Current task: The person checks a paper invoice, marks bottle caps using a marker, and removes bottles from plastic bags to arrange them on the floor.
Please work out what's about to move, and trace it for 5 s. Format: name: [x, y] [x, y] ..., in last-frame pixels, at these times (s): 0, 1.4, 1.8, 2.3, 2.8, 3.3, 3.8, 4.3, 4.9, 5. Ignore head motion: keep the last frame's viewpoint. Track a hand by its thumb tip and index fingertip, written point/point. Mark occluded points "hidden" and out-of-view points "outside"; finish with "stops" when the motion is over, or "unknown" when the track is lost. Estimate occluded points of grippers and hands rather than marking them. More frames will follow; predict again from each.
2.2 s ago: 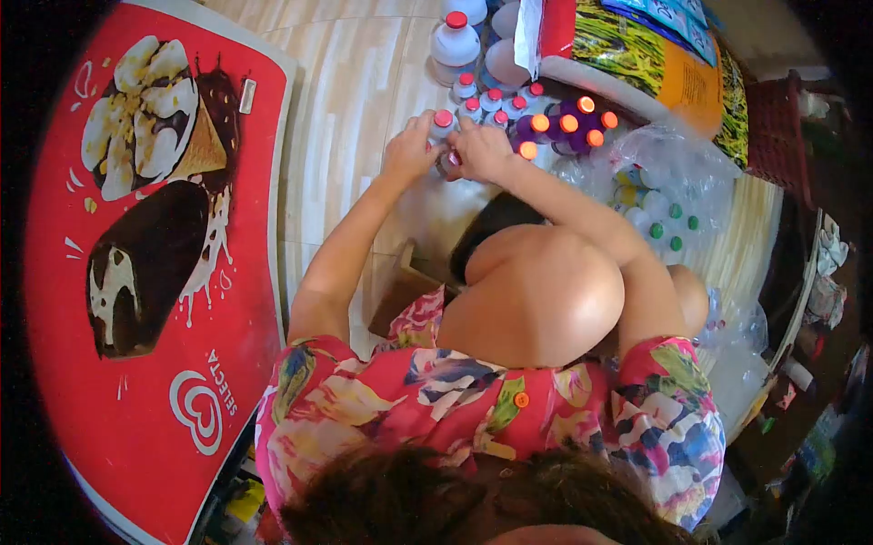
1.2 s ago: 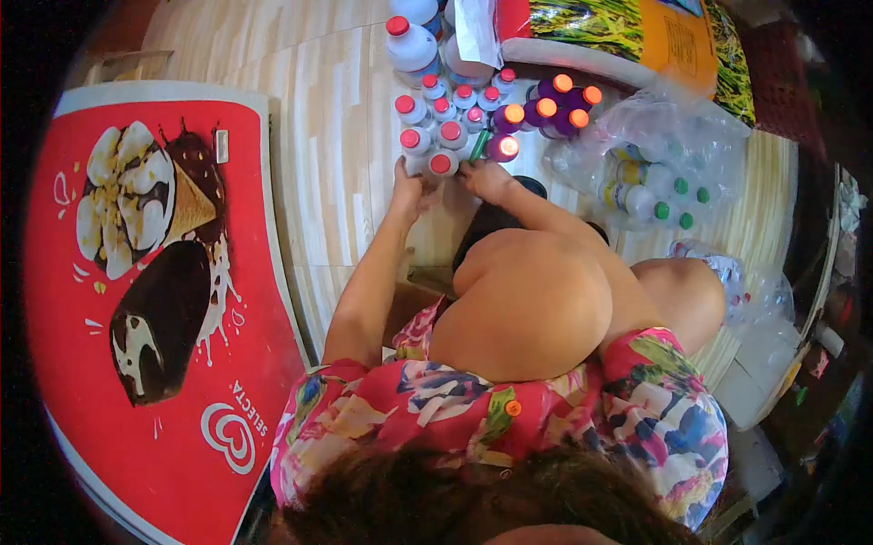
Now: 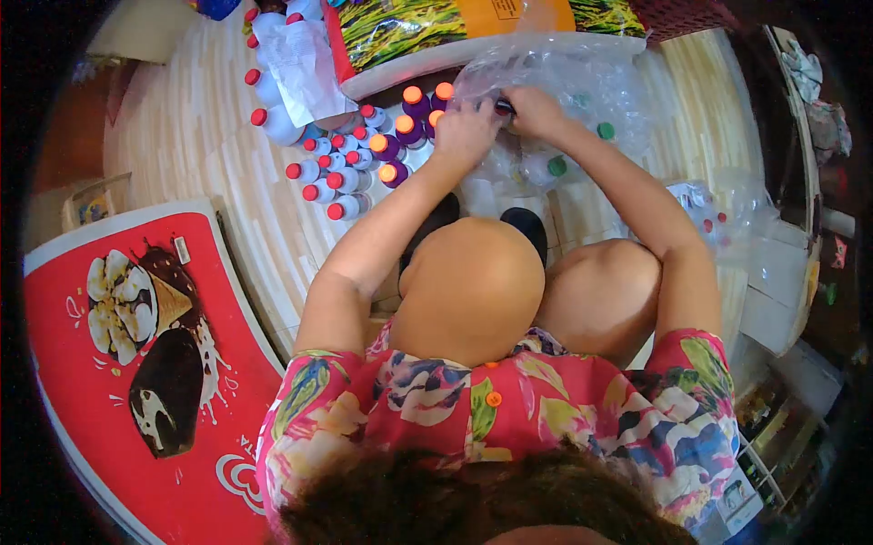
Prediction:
green and black marker: [505, 106] [371, 204] [401, 183] [556, 160] [576, 155] [526, 150] [590, 128] [590, 136] [563, 148] [505, 156]
green-capped white bottle: hidden hidden hidden hidden [552, 170] [476, 186] [434, 189] [438, 170] [432, 164] [432, 164]
green-capped white bottle: hidden hidden hidden hidden hidden hidden [540, 151] [545, 154] [520, 175] [481, 192]
large clear plastic bag: [559, 116] [545, 118] [545, 118] [545, 118] [545, 118] [551, 128] [554, 125] [554, 125] [546, 140] [553, 135]
left hand: [489, 126]/[484, 113] [365, 231]/[357, 226] [357, 236]/[350, 219] [492, 175]/[497, 165] [546, 181]/[554, 164] [482, 193]/[473, 171] [435, 193]/[431, 180] [440, 168]/[442, 154] [507, 204]/[508, 169] [504, 195]/[501, 161]
right hand: [513, 118]/[506, 105] [381, 214]/[372, 199] [383, 205]/[370, 192] [564, 173]/[559, 160] [586, 173]/[580, 165] [534, 158]/[527, 149] [554, 141]/[552, 140] [562, 147]/[557, 141] [554, 175]/[553, 148] [507, 185]/[503, 157]

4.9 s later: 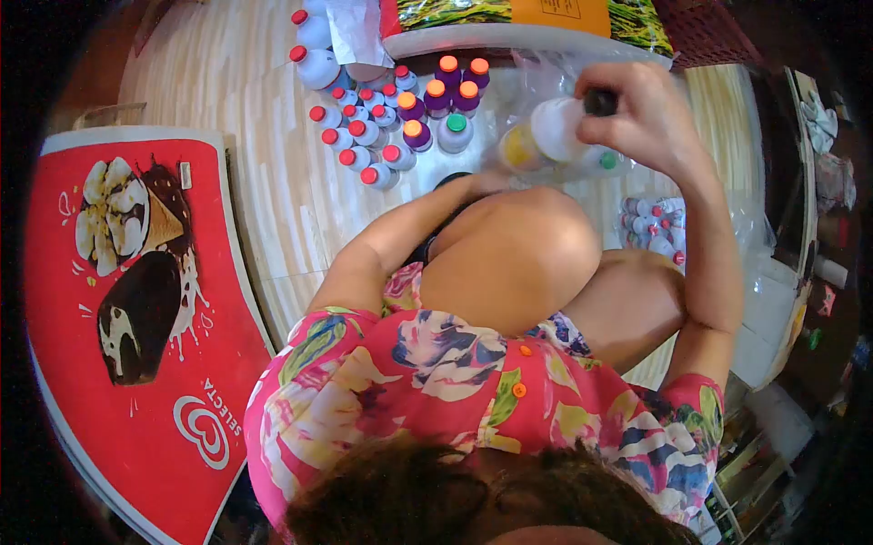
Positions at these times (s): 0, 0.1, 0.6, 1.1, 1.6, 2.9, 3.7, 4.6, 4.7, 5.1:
green and black marker: [600, 102] [537, 103] [477, 134] [552, 112] [657, 145] [646, 158] [494, 102] [516, 71] [517, 108] [675, 132]
small red-capped bottle: [377, 176] [377, 176] [377, 176] [377, 176] [377, 176] [377, 176] [380, 177] [367, 143] stops
green-capped white bottle: [550, 132] [504, 146] [434, 167] [420, 149] stops
green-capped white bottle: hidden hidden hidden hidden hidden [336, 183] [323, 169] stops
green-capped white bottle: hidden hidden hidden hidden hidden [595, 158] [480, 153] [472, 109] stops
large clear plastic bag: [580, 123] [587, 119] [589, 113] [588, 109] [600, 105] [579, 123] [579, 123] [579, 123] [579, 123] [614, 98]
left hand: [530, 180]/[536, 145] [528, 171]/[530, 137] [498, 210]/[508, 193] [569, 170]/[574, 150] [581, 106]/[585, 96] [318, 186]/[318, 175] [374, 177]/[377, 164] [360, 160]/[359, 139] [382, 143]/[387, 128] [596, 132]/[604, 112]
right hand: [588, 127]/[589, 101] [535, 132]/[535, 105] [445, 173]/[442, 159] [563, 135]/[559, 131] [612, 134]/[613, 131] [612, 167]/[610, 158] [503, 142]/[491, 112] [459, 111]/[448, 97] [534, 117]/[526, 116] [625, 112]/[628, 104]

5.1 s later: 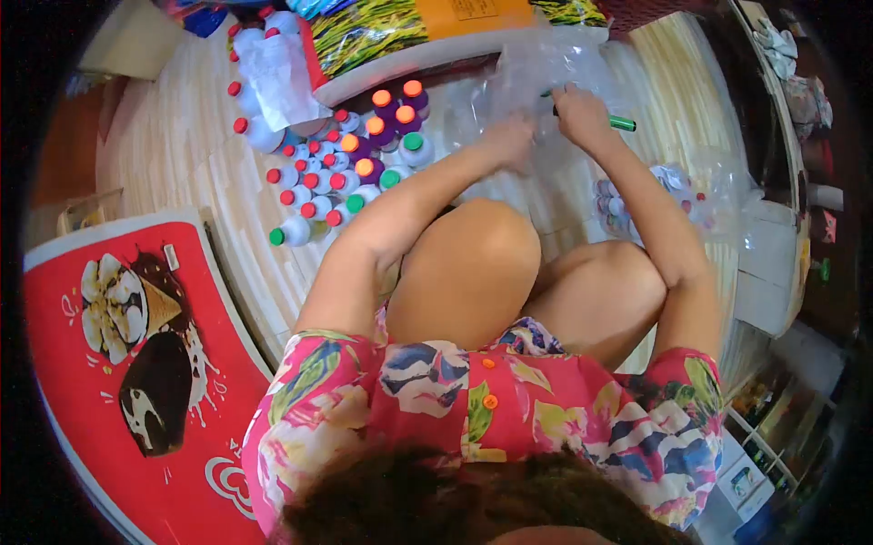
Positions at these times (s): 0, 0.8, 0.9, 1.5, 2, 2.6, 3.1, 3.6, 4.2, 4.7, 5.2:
green and black marker: [610, 121] [639, 176] [648, 187] [673, 183] [688, 215] [584, 112] [504, 116] [482, 143] [389, 229] [410, 208] [410, 208]
green-capped white bottle: hidden [557, 202] [569, 203] [618, 176] [470, 95] [442, 96] stops
green-capped white bottle: hidden [590, 197] [604, 200] [625, 211] [643, 221] [532, 136] [444, 134] [448, 133] stops
large clear plastic bag: [543, 102] [560, 122] [569, 119] [537, 138] [537, 138] [537, 138] [537, 138] [537, 138] [537, 138] [552, 144] [567, 166]
left hand: [532, 141]/[536, 119] [560, 200]/[564, 176] [578, 209]/[580, 182] [667, 188]/[669, 142] [497, 83]/[491, 59] [446, 99]/[449, 75] [422, 126]/[428, 91] [477, 124]/[465, 102] [428, 218]/[431, 210] [457, 221]/[458, 209] [535, 219]/[556, 204]
right hand: [556, 115]/[558, 105] [612, 197]/[601, 184] [631, 209]/[619, 185] [617, 190]/[614, 169] [677, 237]/[677, 213] [576, 137]/[567, 108] [454, 141]/[444, 123] [460, 95]/[452, 79] [564, 136]/[565, 77] [585, 119]/[569, 70] [564, 145]/[556, 138]

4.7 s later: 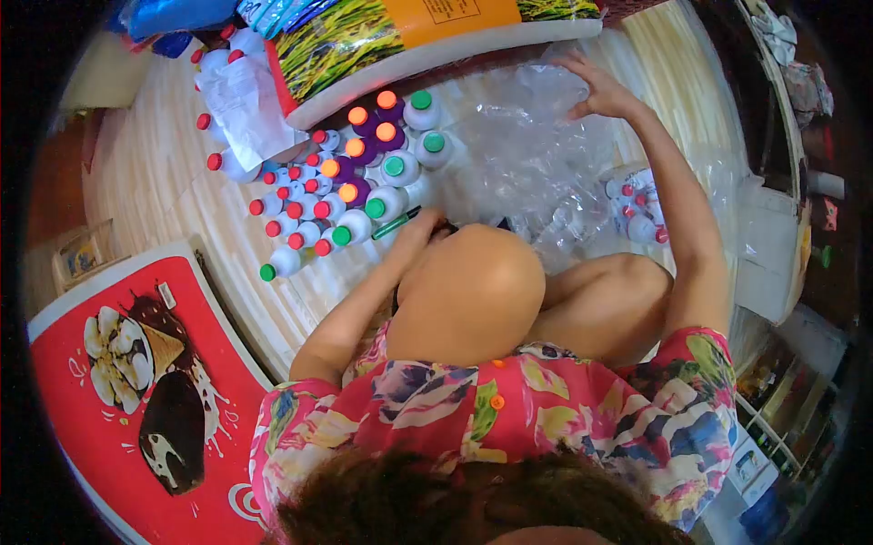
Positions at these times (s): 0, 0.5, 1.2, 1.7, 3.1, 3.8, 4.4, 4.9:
large clear plastic bag: [539, 157] [557, 168] [721, 156] [846, 257] [449, 384] [550, 294] [668, 502] [563, 226]
left hand: [445, 241]/[445, 227] [527, 229]/[547, 212] [538, 118]/[575, 94] [760, 123]/[764, 76] [300, 230]/[290, 136] [479, 131]/outside [603, 206]/[709, 191] [447, 219]/[465, 199]
right hand: [574, 120]/[553, 68] [553, 143]/[544, 135] [781, 153]/[791, 137] [823, 150]/[820, 121] [452, 225]/[422, 181] [556, 163]/[529, 112] [685, 245]/[608, 134] [611, 230]/[609, 192]

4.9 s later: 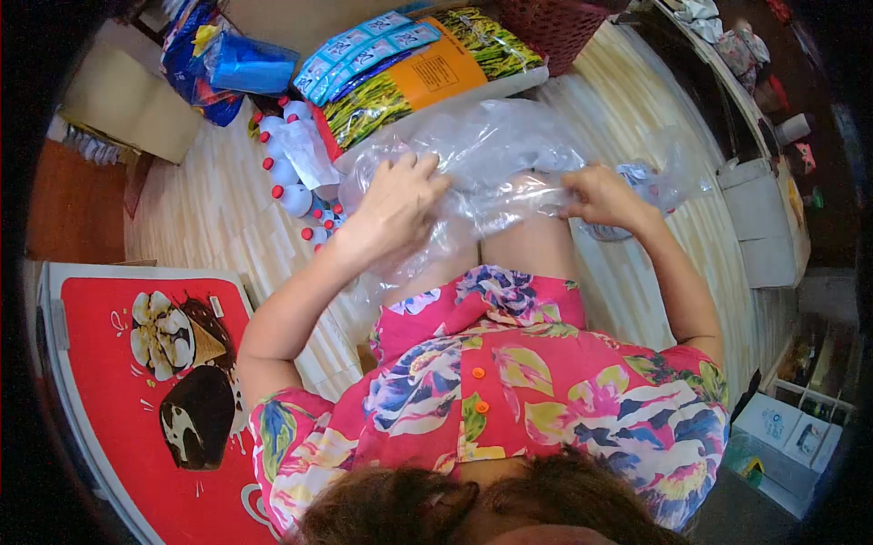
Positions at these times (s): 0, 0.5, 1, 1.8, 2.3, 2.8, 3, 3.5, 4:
large clear plastic bag: [471, 177] [503, 86] [541, 86] [560, 114] [539, 115] [511, 107] stops
plastic bag of red-capped bottles: [641, 188] [641, 188] [641, 188] [680, 210] [667, 203] [632, 178] [625, 172] [624, 170] [597, 158]
left hand: [425, 205]/[437, 192] [490, 5]/outside [470, 21]/outside [570, 150]/[584, 124] [546, 152]/[553, 129] [579, 197]/[581, 164] [590, 176]/[583, 161] [577, 158]/[567, 149] [580, 196]/[576, 189]
right hand: [571, 220]/[567, 192] [550, 112]/[551, 82] [604, 109]/[616, 107] [667, 222]/[673, 214] [634, 178]/[637, 184] [575, 164]/[575, 162] [647, 157]/[647, 149] [573, 189]/[587, 190] [588, 180]/[591, 187]

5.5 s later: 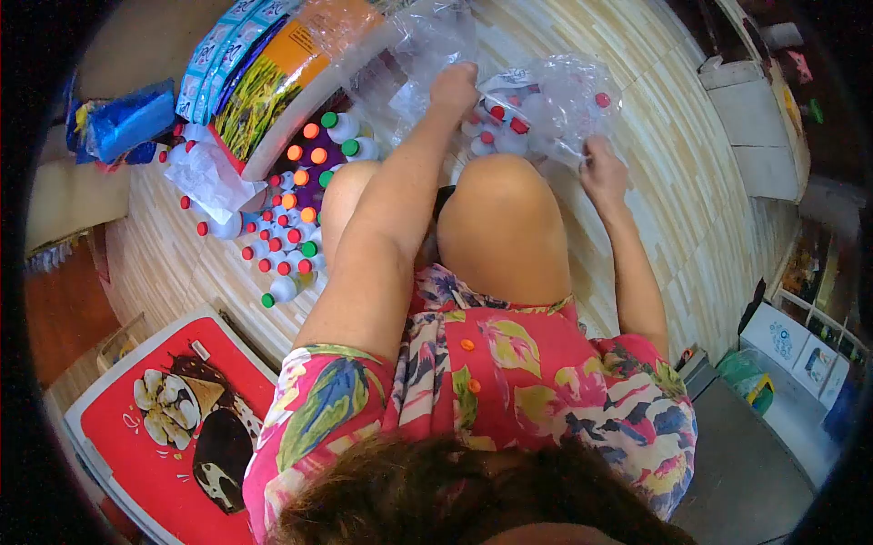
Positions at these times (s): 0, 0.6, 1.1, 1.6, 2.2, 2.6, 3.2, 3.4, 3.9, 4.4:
plastic bag of red-capped bottles: [539, 112] [535, 101] [523, 98] [520, 107] [542, 110] [535, 112] [500, 101] [492, 103] stops
red-capped bottle with red label: hidden hidden hidden hidden [552, 142] [552, 142] hidden hidden hidden [505, 133]
left hand: [471, 87]/[469, 82] [510, 92]/[497, 86] [527, 82]/[519, 76] [534, 92]/[522, 90] [522, 98]/[513, 91] [483, 55]/[466, 70] [385, 20]/[381, 0] [257, 57]/[251, 36] [310, 147]/[305, 129] [378, 83]/[351, 65]
right hand: [584, 161]/[588, 151] [530, 98]/[537, 77] [539, 82]/[538, 71] [545, 103]/[552, 89] [627, 113]/[629, 112] [618, 146]/[622, 134] [515, 140]/[544, 139] [519, 119]/[533, 137] [534, 138]/[551, 137] [541, 132]/[570, 122]

